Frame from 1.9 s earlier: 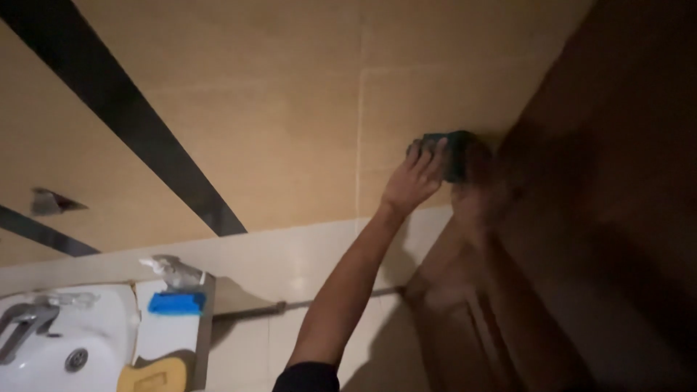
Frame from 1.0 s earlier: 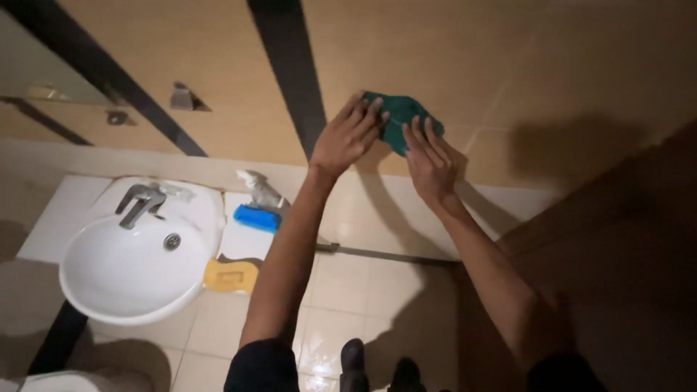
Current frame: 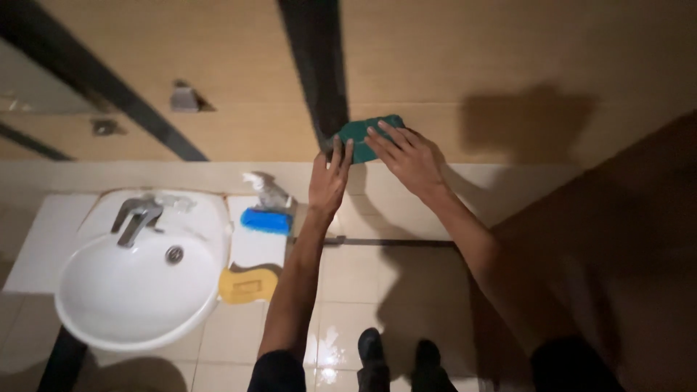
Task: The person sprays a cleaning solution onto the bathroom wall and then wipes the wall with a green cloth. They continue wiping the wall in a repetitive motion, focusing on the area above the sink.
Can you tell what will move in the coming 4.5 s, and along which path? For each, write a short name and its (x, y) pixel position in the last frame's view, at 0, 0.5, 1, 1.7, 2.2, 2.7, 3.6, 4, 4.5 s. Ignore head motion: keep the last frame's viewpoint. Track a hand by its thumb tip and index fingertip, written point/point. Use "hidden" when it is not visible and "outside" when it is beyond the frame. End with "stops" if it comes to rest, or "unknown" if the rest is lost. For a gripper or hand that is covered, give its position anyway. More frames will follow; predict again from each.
green cloth: (367, 137) (456, 124) (506, 154) (431, 172) (364, 181) (354, 198) (445, 187) (473, 194) (444, 189)
left hand: (339, 168)/(347, 140) (416, 150)/(439, 125) (476, 173)/(495, 152) (405, 183)/(411, 165) (342, 194)/(344, 177) (330, 215)/(335, 196) (412, 210)/(422, 187) (451, 209)/(457, 194) (417, 202)/(429, 186)
right hand: (387, 157)/(370, 136) (492, 143)/(472, 120) (518, 173)/(521, 153) (446, 197)/(440, 173) (385, 201)/(372, 183) (385, 220)/(363, 199) (464, 200)/(456, 186) (476, 232)/(485, 195) (467, 207)/(458, 188)

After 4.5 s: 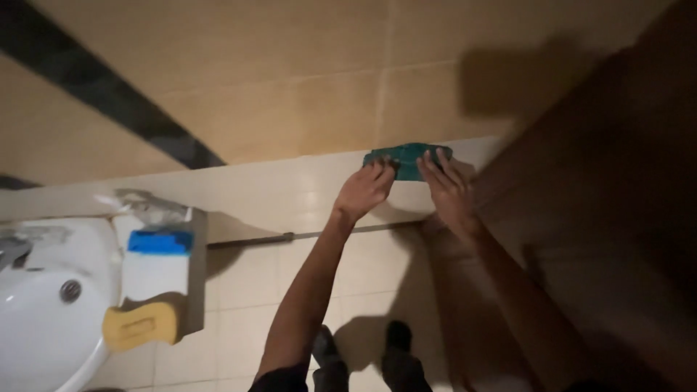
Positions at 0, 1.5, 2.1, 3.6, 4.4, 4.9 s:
green cloth: (407, 160) (228, 97) outside outside (177, 67) (422, 24)
left hand: (382, 177)/(392, 159) (207, 131)/(200, 103) (242, 14)/outside (47, 51)/outside (173, 129)/(158, 87) (378, 76)/(392, 27)
right hand: (432, 176)/(420, 158) (266, 111)/(234, 99) outside (125, 70)/outside (220, 105)/(167, 67) (417, 74)/(439, 15)

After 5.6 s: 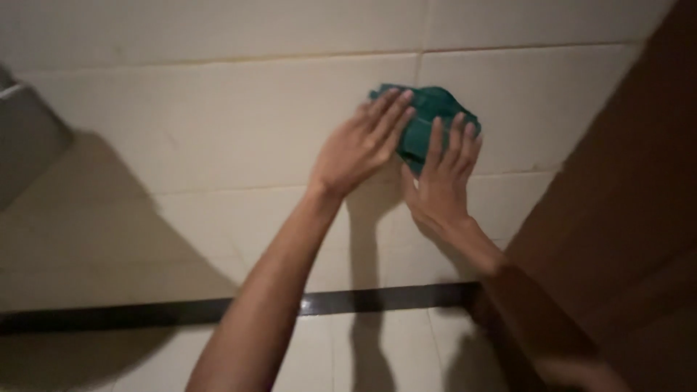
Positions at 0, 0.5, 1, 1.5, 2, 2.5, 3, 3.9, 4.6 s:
green cloth: (427, 122) (250, 115) (181, 162) (289, 151) (453, 122) (493, 162) (360, 191) (255, 226) (499, 194)
left hand: (384, 137)/(405, 105) (208, 138)/(212, 103) (180, 213)/(166, 172) (279, 212)/(265, 176) (425, 170)/(429, 133) (470, 186)/(491, 150) (329, 212)/(341, 179) (251, 274)/(231, 243) (459, 235)/(478, 201)
right hand: (402, 168)/(440, 122) (252, 168)/(255, 112) (227, 179)/(170, 153) (300, 174)/(268, 153) (469, 142)/(463, 116) (483, 196)/(511, 165) (382, 236)/(373, 193) (272, 259)/(238, 231) (499, 234)/(502, 190)

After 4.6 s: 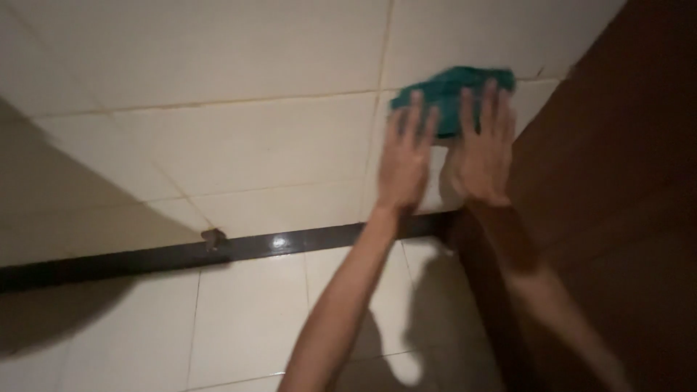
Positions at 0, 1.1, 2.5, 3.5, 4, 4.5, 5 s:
green cloth: (451, 98) (305, 143) (463, 110) (282, 175) (224, 226) (299, 209) (448, 177)
left hand: (410, 146)/(427, 107) (267, 174)/(276, 146) (428, 147)/(434, 122) (238, 205)/(242, 176) (203, 260)/(192, 236) (282, 241)/(270, 220) (415, 198)/(420, 182)
right hand: (451, 143)/(454, 94) (317, 187)/(317, 138) (481, 153)/(472, 95) (310, 230)/(298, 179) (260, 270)/(228, 230) (338, 239)/(304, 211) (459, 215)/(459, 172)

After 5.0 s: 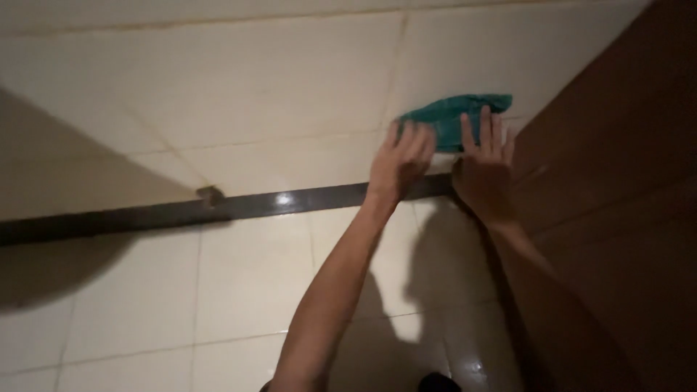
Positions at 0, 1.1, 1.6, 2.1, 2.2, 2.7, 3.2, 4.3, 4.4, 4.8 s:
green cloth: (453, 120) (417, 138) (316, 152) (271, 175) (277, 179) (326, 179) (402, 166) (504, 72) (493, 71) (360, 81)
left hand: (418, 141)/(424, 124) (385, 155)/(399, 136) (286, 177)/(286, 163) (248, 202)/(244, 191) (257, 211)/(257, 196) (303, 200)/(304, 192) (378, 186)/(380, 178) (458, 107)/(470, 80) (447, 103)/(459, 77) (310, 115)/(320, 80)
right hand: (461, 161)/(465, 115) (403, 177)/(428, 136) (319, 204)/(324, 152) (297, 223)/(275, 180) (307, 216)/(282, 182) (359, 217)/(335, 182) (421, 209)/(410, 168) (484, 108)/(528, 70) (473, 107)/(518, 67) (377, 134)/(392, 81)

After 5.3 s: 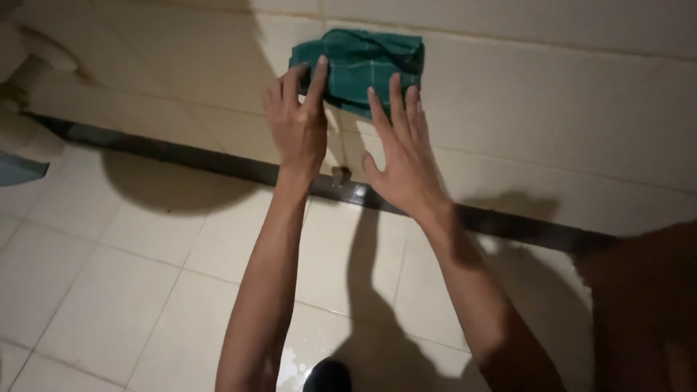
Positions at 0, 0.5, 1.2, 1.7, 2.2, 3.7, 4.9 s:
green cloth: (358, 70) (355, 117) (425, 69) (337, 22) outside outside outside
left hand: (308, 91)/(322, 56) (337, 152)/(330, 118) (383, 90)/(391, 57) (302, 52)/(299, 11) outside outside outside
right hand: (364, 156)/(373, 89) (374, 181)/(366, 128) (425, 136)/(448, 71) (373, 64)/(342, 14) outside outside outside

